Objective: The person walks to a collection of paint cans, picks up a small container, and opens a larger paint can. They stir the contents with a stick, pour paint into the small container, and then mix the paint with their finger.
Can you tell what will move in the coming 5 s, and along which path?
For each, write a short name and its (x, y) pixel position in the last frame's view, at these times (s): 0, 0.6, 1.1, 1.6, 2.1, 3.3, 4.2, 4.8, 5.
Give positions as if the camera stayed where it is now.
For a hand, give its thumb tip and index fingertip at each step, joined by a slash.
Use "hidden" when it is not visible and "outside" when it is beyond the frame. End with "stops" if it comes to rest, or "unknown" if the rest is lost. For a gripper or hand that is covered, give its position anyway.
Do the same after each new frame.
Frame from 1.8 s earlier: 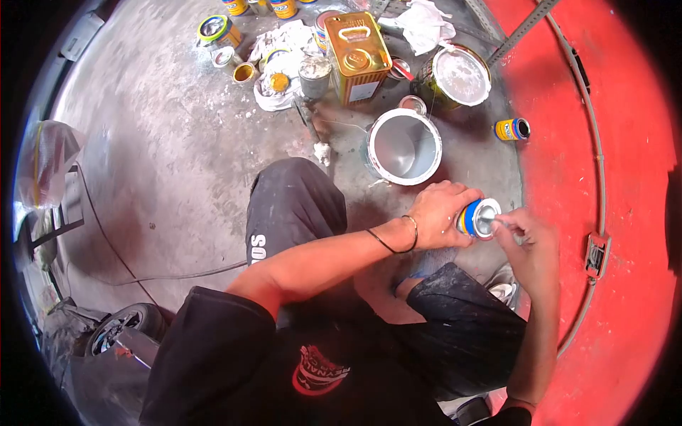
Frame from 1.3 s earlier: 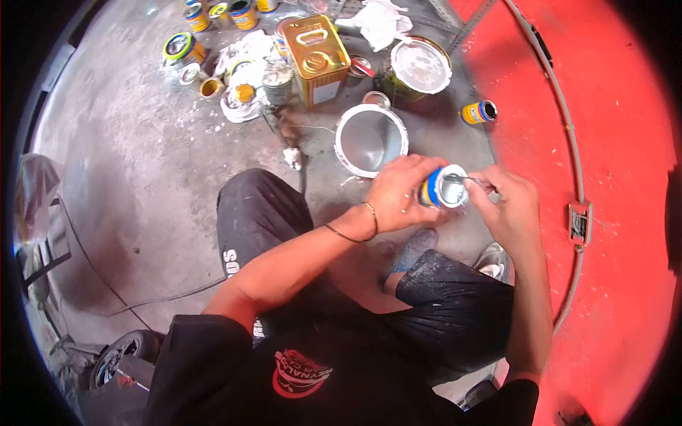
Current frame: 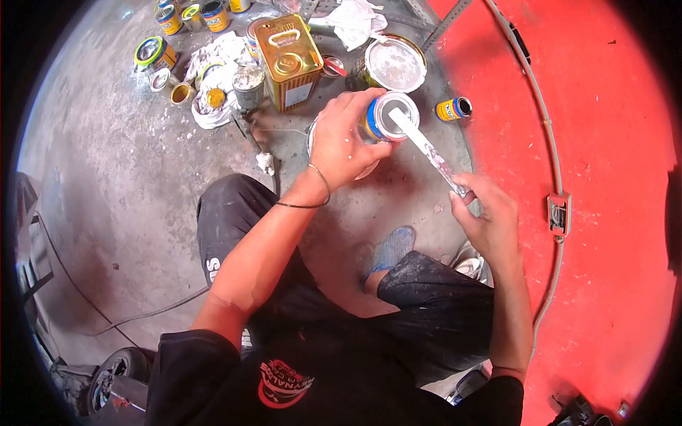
small blue and yellow paint can: (390, 117) (398, 131) (413, 160) (412, 152) (424, 174) (392, 180) stops
metal stirring stick: (430, 152) (458, 175) (445, 175) (466, 177) (486, 187) (446, 195) (452, 186) (469, 177) (490, 188)
large white and purple paint can: (317, 141) (317, 141) (317, 141) (317, 141) (317, 141) (358, 147) (347, 148) (446, 74) (472, 79)
left hand: (387, 142)/(381, 95) (393, 154)/(392, 109) (407, 181)/(408, 136) (406, 174)/(408, 129) (421, 194)/(422, 154) (345, 168)/(321, 160) (326, 154)/(323, 149) (410, 113)/(358, 47) (441, 89)/(405, 13)
right hand: (456, 197)/(459, 179) (488, 207)/(492, 193) (469, 187)/(465, 181) (499, 198)/(497, 195) (524, 209)/(516, 206) (472, 200)/(468, 199) (474, 188)/(472, 189) (496, 187)/(491, 187) (517, 206)/(510, 204)

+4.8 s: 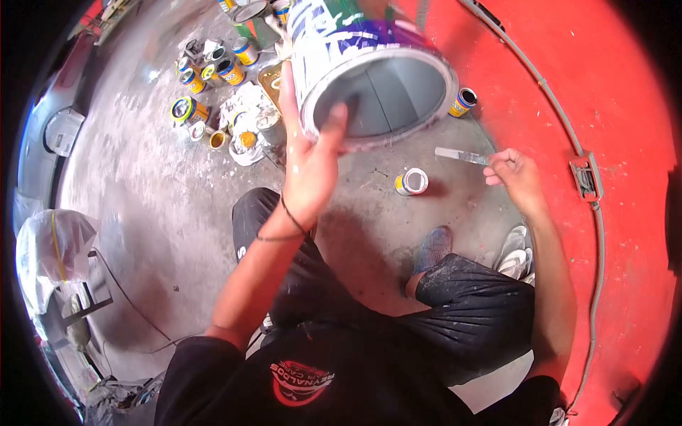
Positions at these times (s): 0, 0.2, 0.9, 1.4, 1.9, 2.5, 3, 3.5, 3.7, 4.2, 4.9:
metal stirring stick: (465, 157) (483, 159) (471, 186) (467, 198) (469, 199) (466, 197) (464, 195) (462, 196) (463, 197) (466, 199) (471, 206)
large white and purple paint can: (368, 69) (397, 63) (436, 108) (449, 143) (450, 161) (452, 168) (457, 170) (455, 173) (456, 173) (452, 170) (454, 166)
left hand: (339, 108)/(300, 78) (370, 82)/(325, 40) (414, 127)/(395, 84) (422, 151)/(414, 106) (435, 151)/(432, 109) (432, 154)/(428, 112) (433, 154)/(430, 110) (431, 155)/(427, 111) (434, 155)/(428, 111) (429, 156)/(422, 113) (425, 157)/(424, 112)
right hand: (493, 159)/(490, 160) (516, 170)/(510, 171) (503, 196)/(498, 198) (494, 207)/(488, 205) (493, 207)/(489, 206) (492, 207)/(487, 205) (492, 210)/(487, 207) (489, 211)/(485, 208) (490, 211)/(485, 209) (494, 213)/(489, 211) (502, 221)/(497, 220)

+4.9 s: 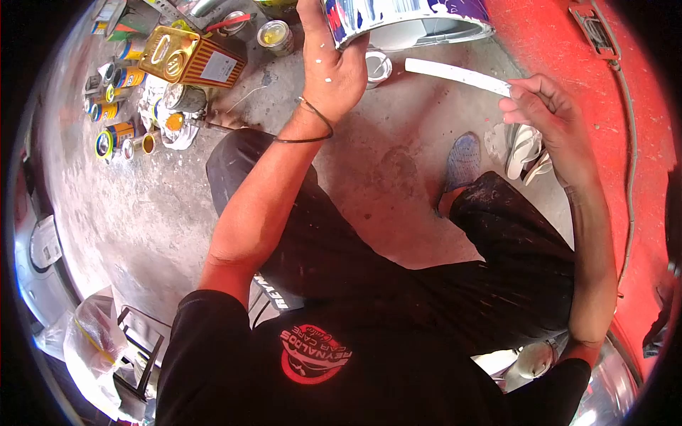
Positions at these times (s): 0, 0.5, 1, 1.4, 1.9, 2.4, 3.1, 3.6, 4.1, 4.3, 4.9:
metal stirring stick: (460, 75) (441, 62) (431, 53) (437, 47) (432, 57) (431, 58) (438, 55) (436, 55) (431, 56) (427, 55) (432, 51)
large white and purple paint can: (407, 19) (397, 7) outside outside outside outside hidden hidden outside outside outside
left hand: (355, 26)/outside (353, 22)/outside (349, 28)/outside (335, 19)/outside (341, 21)/outside (340, 24)/outside unknown
right hand: (518, 89)/(508, 89) (497, 75)/(490, 72) (483, 58)/(477, 59) (490, 53)/(486, 53) (484, 64)/(480, 65) (485, 68)/(480, 67) (492, 68)/(486, 66) (491, 68)/(485, 67) (484, 67)/(478, 64) (480, 66)/(474, 63) (488, 61)/(484, 61)

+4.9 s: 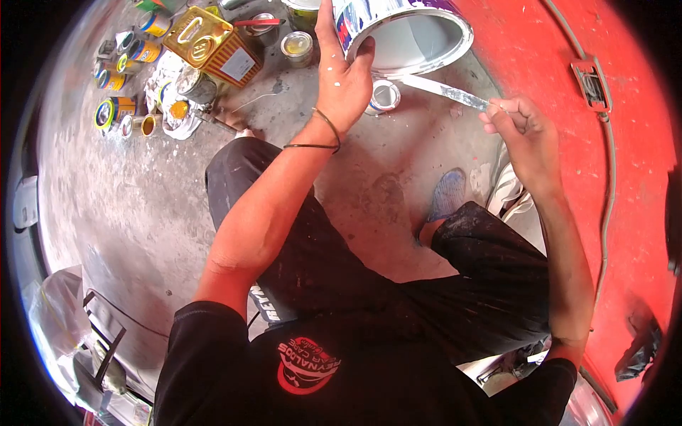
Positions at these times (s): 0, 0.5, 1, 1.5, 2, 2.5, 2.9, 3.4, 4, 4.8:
metal stirring stick: (448, 92) (442, 91) (434, 85) (415, 91) (410, 96) (399, 92) (398, 90) hidden hidden hidden
large white and purple paint can: (404, 32) (401, 25) (387, 21) outside (305, 55) (419, 16) (394, 17) stops
round white paint-covered lid: (303, 3) (303, 3) (303, 3) (303, 3) (303, 3) (303, 3) (325, 46) (314, 69) (358, 12) (416, 8)
left hand: (365, 55)/outside (369, 45)/outside (355, 46)/(307, 1) (297, 23)/(252, 8) (259, 80)/(275, 66) (407, 22)/(403, 21) (392, 31)/(368, 36) (291, 81)/(276, 73) (350, 35)/(343, 27) (410, 36)/outside
right hand: (494, 108)/(490, 107) (486, 103)/(483, 102) (475, 97)/(472, 95) (439, 95)/(442, 91) (423, 99)/(425, 94) (410, 104)/(412, 96) (401, 94)/(405, 91) (394, 93)/(397, 97) (399, 97)/(398, 95) (394, 96)/(397, 98)

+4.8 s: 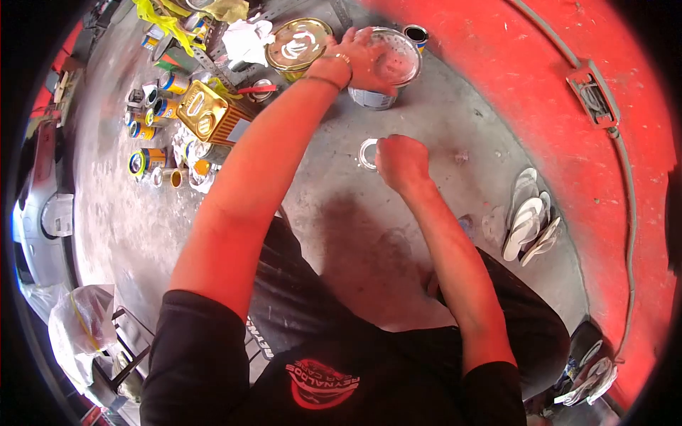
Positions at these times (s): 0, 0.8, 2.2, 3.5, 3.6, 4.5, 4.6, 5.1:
small open tin of yellow paint: (176, 178) (176, 178) (176, 178) (142, 207) (154, 193) (233, 146) (239, 144) (264, 138)
left hand: (388, 91)/(384, 45) (389, 79)/(395, 48) (306, 135)/(296, 96) (165, 207)/(136, 196) (181, 200)/(143, 181) (268, 157)/(207, 117) (271, 162)/(220, 116) (284, 160)/(253, 113)

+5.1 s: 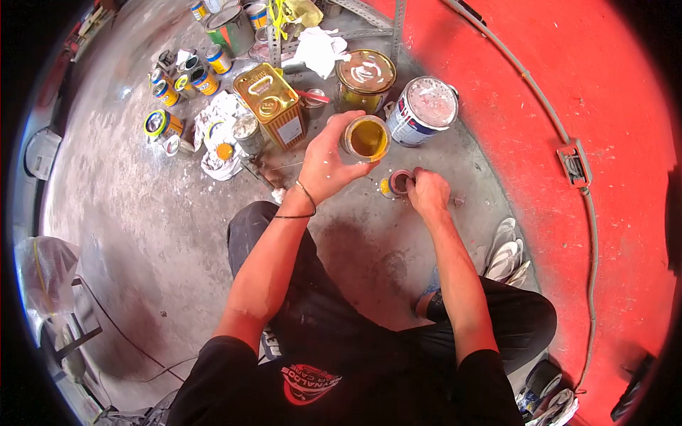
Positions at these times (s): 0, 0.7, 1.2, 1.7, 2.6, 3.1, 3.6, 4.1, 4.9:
small open tin of yellow paint: (365, 138) (359, 118) (361, 111) (352, 112) (357, 116) (362, 117) (363, 117) (368, 116) (376, 125)
left hand: (374, 161)/(364, 115) (371, 140)/(348, 101) (373, 133)/(350, 93) (363, 136)/(339, 92) (374, 139)/(346, 86) (377, 142)/(355, 96) (378, 141)/(358, 96) (380, 139)/(359, 95) (386, 149)/(365, 102)
right hand: (408, 182)/(414, 180) (410, 183)/(414, 182) (408, 185)/(410, 180) (407, 184)/(413, 180) (405, 179)/(413, 178) (405, 178)/(412, 178) (407, 182)/(413, 181) (410, 181)/(416, 182) (399, 148)/(406, 153)

